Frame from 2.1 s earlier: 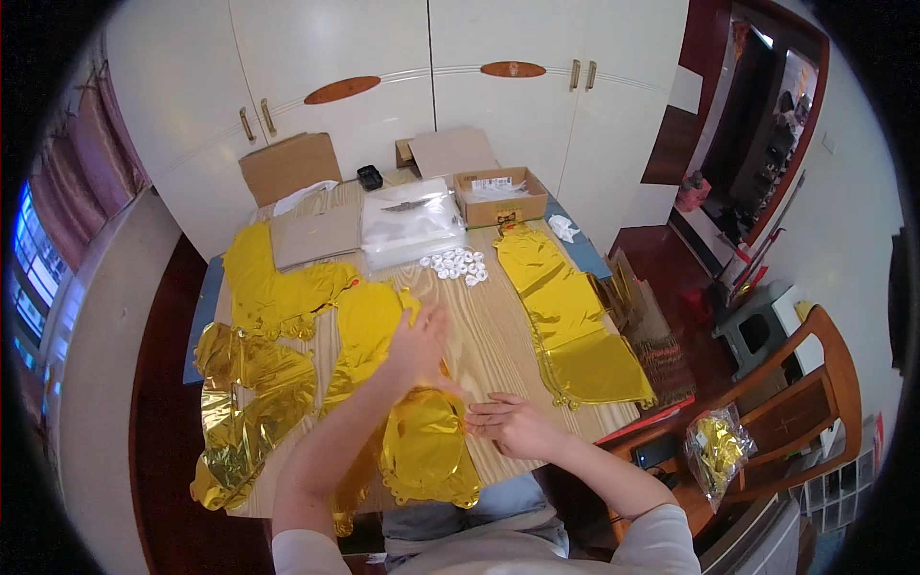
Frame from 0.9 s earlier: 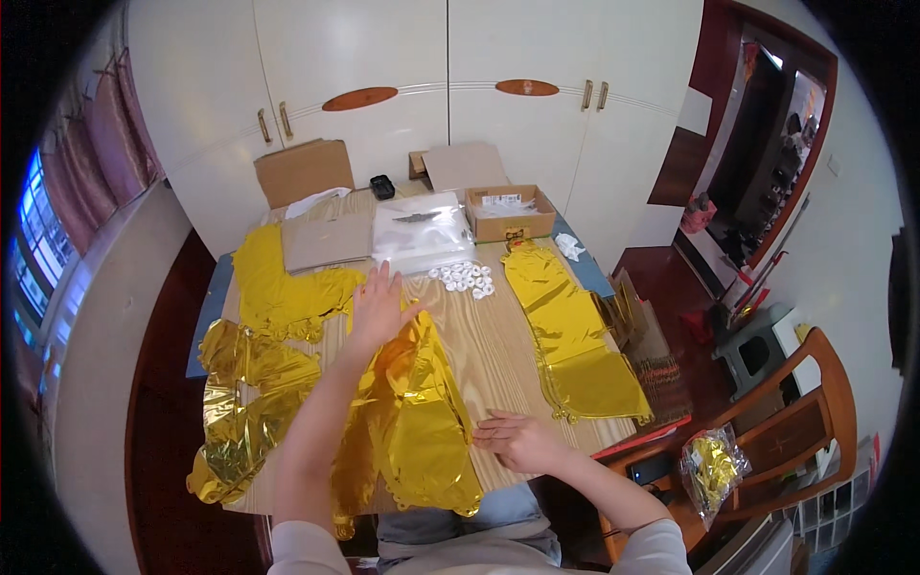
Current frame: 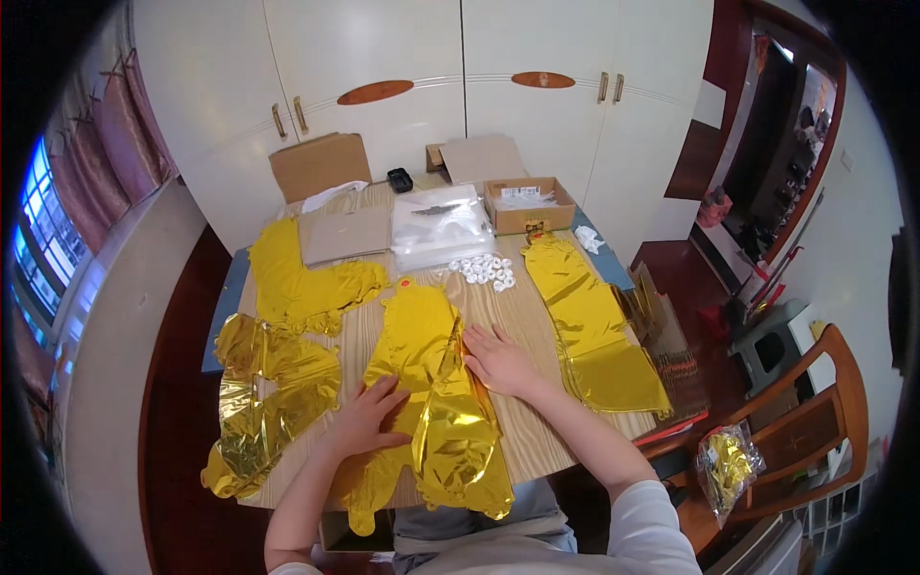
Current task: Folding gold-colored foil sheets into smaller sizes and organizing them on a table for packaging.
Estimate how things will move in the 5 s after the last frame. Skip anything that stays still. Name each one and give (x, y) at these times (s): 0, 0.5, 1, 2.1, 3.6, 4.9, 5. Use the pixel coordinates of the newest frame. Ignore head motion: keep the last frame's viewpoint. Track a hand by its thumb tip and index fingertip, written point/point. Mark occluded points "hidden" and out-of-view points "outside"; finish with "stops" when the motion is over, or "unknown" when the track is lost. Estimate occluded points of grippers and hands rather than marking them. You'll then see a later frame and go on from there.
left hand: (409, 441)/(405, 391) (419, 439)/(417, 387) (421, 438)/(418, 388) (406, 514)/(400, 504) (431, 424)/(431, 383) (421, 415)/(402, 373) (425, 423)/(404, 377)
right hand: (467, 359)/(469, 332) (465, 365)/(469, 332) (458, 386)/(459, 343) (463, 415)/(463, 341) (471, 415)/(453, 398) (468, 424)/(461, 404) (468, 425)/(465, 407)

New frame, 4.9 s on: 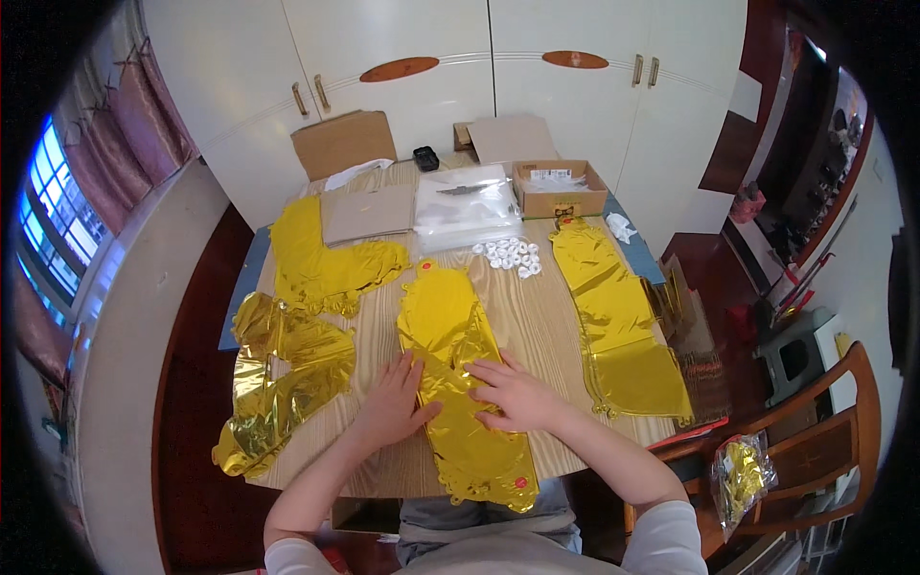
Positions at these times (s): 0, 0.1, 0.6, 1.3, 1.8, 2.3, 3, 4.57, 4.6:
left hand: (433, 403)/(416, 360) (437, 412)/(418, 363) (450, 410)/(435, 357) (430, 388)/(405, 323) (425, 384)/(407, 319) (440, 455)/(433, 375) (444, 423)/(430, 356) unknown
right hand: (481, 417)/(476, 394) (481, 417)/(480, 398) (483, 417)/(490, 406) (483, 417)/(490, 405) (483, 416)/(493, 406) (486, 415)/(492, 405) (486, 415)/(476, 405) (480, 407)/(478, 390) (479, 407)/(478, 387)

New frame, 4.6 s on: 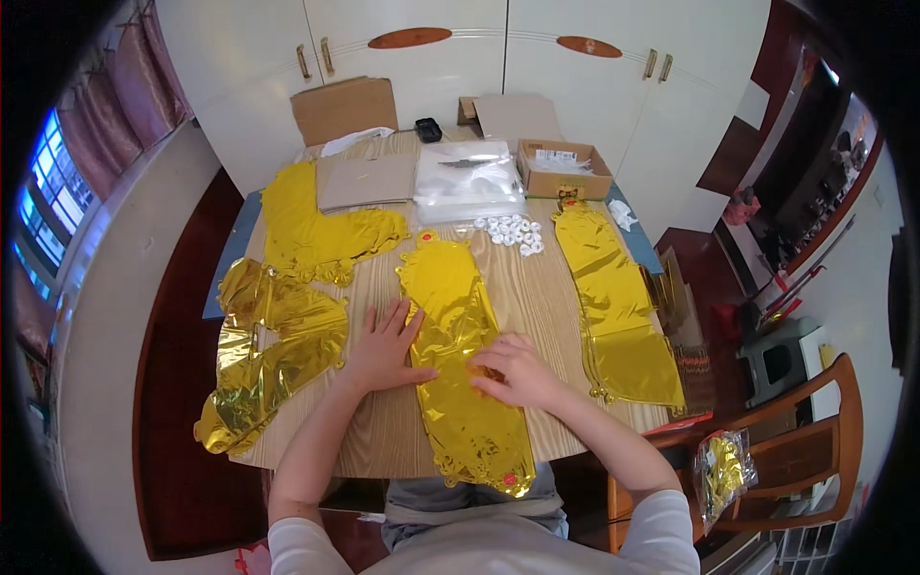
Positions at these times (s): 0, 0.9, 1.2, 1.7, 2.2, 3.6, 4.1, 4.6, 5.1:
right hand: (475, 384)/(474, 364) (464, 363)/(478, 362) (465, 364)/(479, 364) (467, 363)/(479, 363) (467, 364)/(478, 364) (465, 367)/(478, 364) (464, 362)/(478, 359) (466, 364)/(469, 344) (452, 433)/(426, 417)

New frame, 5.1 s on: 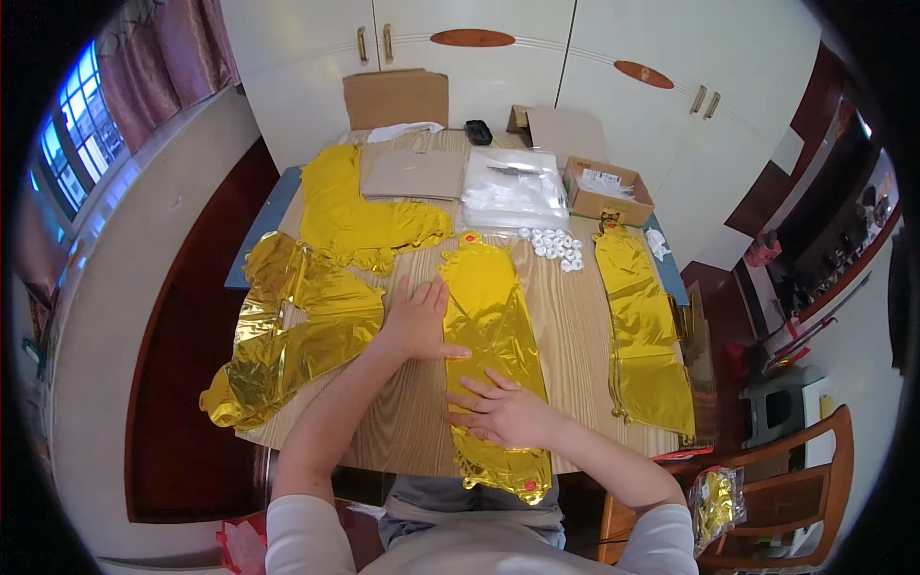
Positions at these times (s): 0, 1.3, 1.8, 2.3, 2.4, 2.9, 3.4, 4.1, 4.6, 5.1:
left hand: (464, 355)/(440, 284) (450, 317)/(432, 276) (464, 326)/(454, 281) (480, 360)/(482, 310) stops
right hand: (473, 436)/(449, 417) (586, 569)/(586, 551) (605, 564)/(588, 538) outside outside (550, 489)/(545, 481) (556, 488)/(550, 483) (541, 414)/(537, 382) (500, 325)/(495, 298) (497, 327)/(493, 299)

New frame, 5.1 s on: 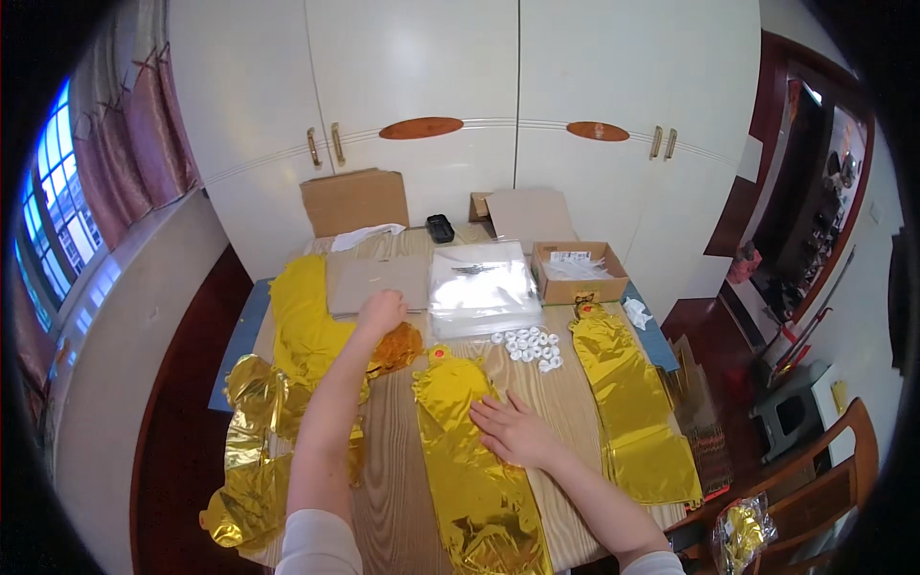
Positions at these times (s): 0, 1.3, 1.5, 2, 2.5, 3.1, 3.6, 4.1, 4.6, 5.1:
gold foil balloon sheets with red sticker: (470, 453) (474, 453) (487, 491) (487, 491) (487, 491) (487, 491) (487, 491) (487, 491) (486, 521) (489, 541)
printed FALL card with gray back: (378, 282) (386, 276) (376, 294) (454, 392) (467, 452) (473, 459) (475, 461) (467, 460) (470, 463) (476, 489)
left hand: (410, 306)/(400, 301) (388, 272)/(382, 274) (343, 254)/(336, 257) (382, 418)/(384, 405) (403, 482)/(417, 451) (440, 514)/(429, 472) (455, 515)/(459, 478) (457, 507)/(470, 478) (457, 504)/(473, 480) (442, 517)/(454, 490)
right hand: (484, 438)/(476, 409) (485, 440)/(477, 410) (496, 424)/(493, 387) (518, 408)/(513, 385) outside unknown

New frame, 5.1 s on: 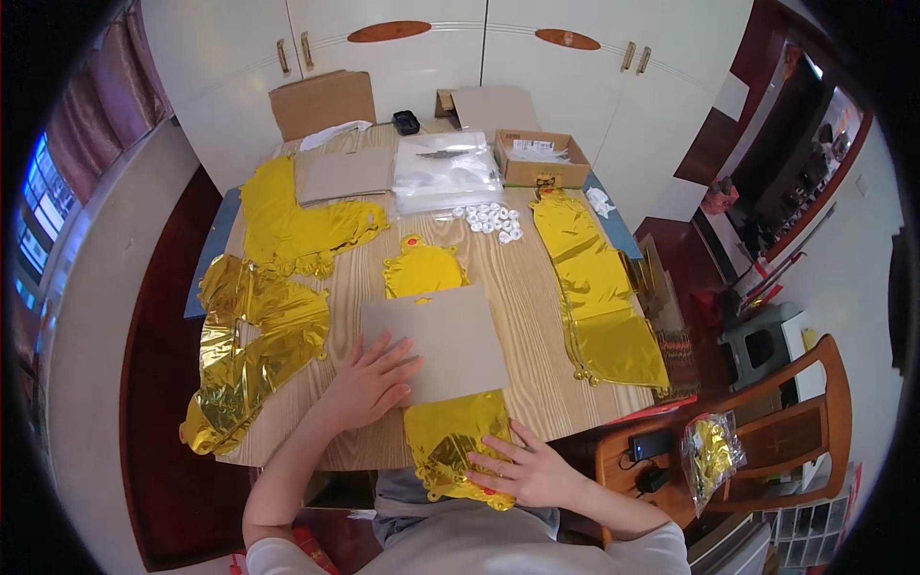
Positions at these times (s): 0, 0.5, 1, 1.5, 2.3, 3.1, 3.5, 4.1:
left hand: (406, 389)/(416, 361) (401, 405)/(416, 380) (407, 402)/(422, 379) (406, 433)/(418, 405) (413, 459)/(423, 417) (406, 466)/(422, 419) (409, 464)/(416, 415) (396, 445)/(407, 409)
right hand: (504, 487)/(470, 473) (531, 482)/(493, 430) (513, 454)/(494, 395) (511, 448)/(492, 393) (505, 441)/(493, 395) (502, 418)/(498, 403) (502, 441)/(493, 395) (506, 423)/(493, 401)

